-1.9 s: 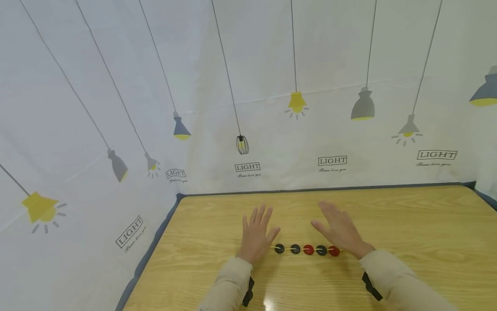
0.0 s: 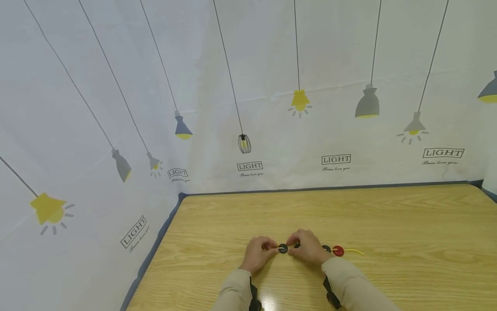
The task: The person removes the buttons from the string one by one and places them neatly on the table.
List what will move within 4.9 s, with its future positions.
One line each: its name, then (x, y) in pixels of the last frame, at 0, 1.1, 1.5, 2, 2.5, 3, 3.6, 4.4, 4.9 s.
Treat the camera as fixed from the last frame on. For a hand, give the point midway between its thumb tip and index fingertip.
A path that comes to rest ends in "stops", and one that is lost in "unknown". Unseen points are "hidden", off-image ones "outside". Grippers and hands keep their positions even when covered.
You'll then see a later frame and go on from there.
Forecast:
black button: (283, 249) (286, 245) (290, 243) (291, 243) (291, 242) (293, 237) (292, 237) (277, 237) (270, 239)
yellow string: (290, 247) (282, 244) (285, 246) (286, 245) (288, 243) (291, 244) (296, 240) (293, 239) (299, 240)
left hand: (277, 244) (279, 238) (281, 237) (282, 235) (284, 234) (285, 237) (290, 232) (278, 233) (272, 234)
right hand: (286, 243) (286, 241) (289, 238) (289, 238) (291, 238) (291, 234) (290, 233) (296, 233) (297, 234)

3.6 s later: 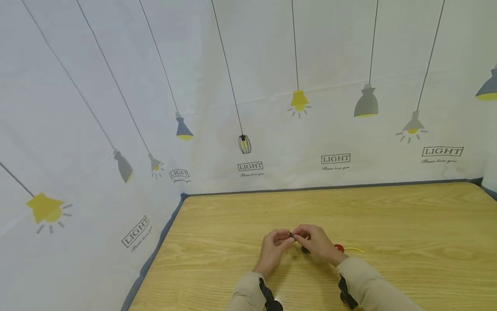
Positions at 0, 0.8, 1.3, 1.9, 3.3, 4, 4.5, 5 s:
black button: (292, 236) (278, 236) (270, 238) (263, 240) stops
left hand: (290, 231) (278, 232) (272, 234) (265, 235) (294, 236) (287, 230) (291, 233) (297, 237)
right hand: (290, 232) (296, 232) (297, 233) stops

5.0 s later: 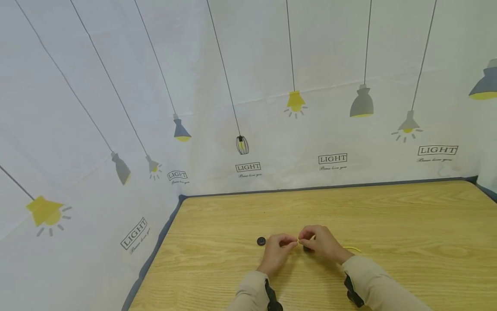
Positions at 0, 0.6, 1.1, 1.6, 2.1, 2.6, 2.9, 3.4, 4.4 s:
black button: (308, 248) (308, 248) (303, 245) (303, 243) (303, 240) (304, 238) (304, 238) (302, 239) (300, 240)

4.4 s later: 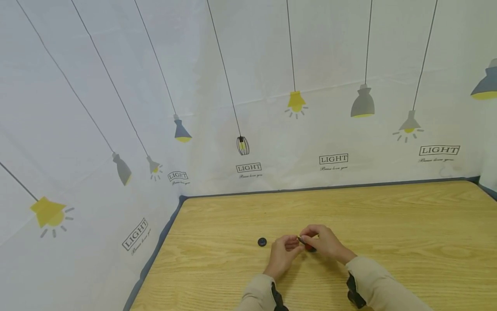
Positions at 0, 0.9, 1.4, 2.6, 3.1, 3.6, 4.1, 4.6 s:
black button: (301, 241) (298, 240) (287, 236) (253, 235) (252, 241) stops
left hand: (299, 237) (297, 234) (287, 232) (256, 230) (255, 237) (256, 238) (256, 235) (289, 229)

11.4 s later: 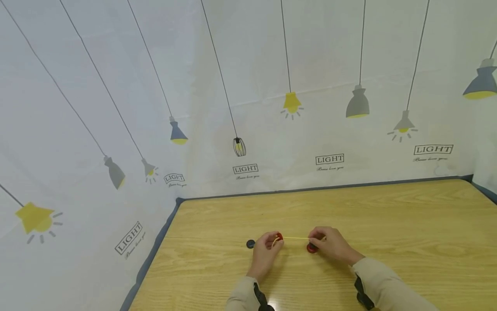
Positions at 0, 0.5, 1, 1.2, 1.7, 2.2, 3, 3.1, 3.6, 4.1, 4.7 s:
red button: (278, 238) (258, 235) (243, 238) (241, 242) stops
yellow string: (297, 238) (290, 237) (292, 244) (292, 245) (292, 244) (292, 245) (302, 244) (303, 242) (308, 241) stops
left hand: (280, 232) (261, 230) (247, 234) (244, 237) (244, 240) (244, 239) (294, 235) (299, 234) (305, 239) (301, 238) (302, 233)

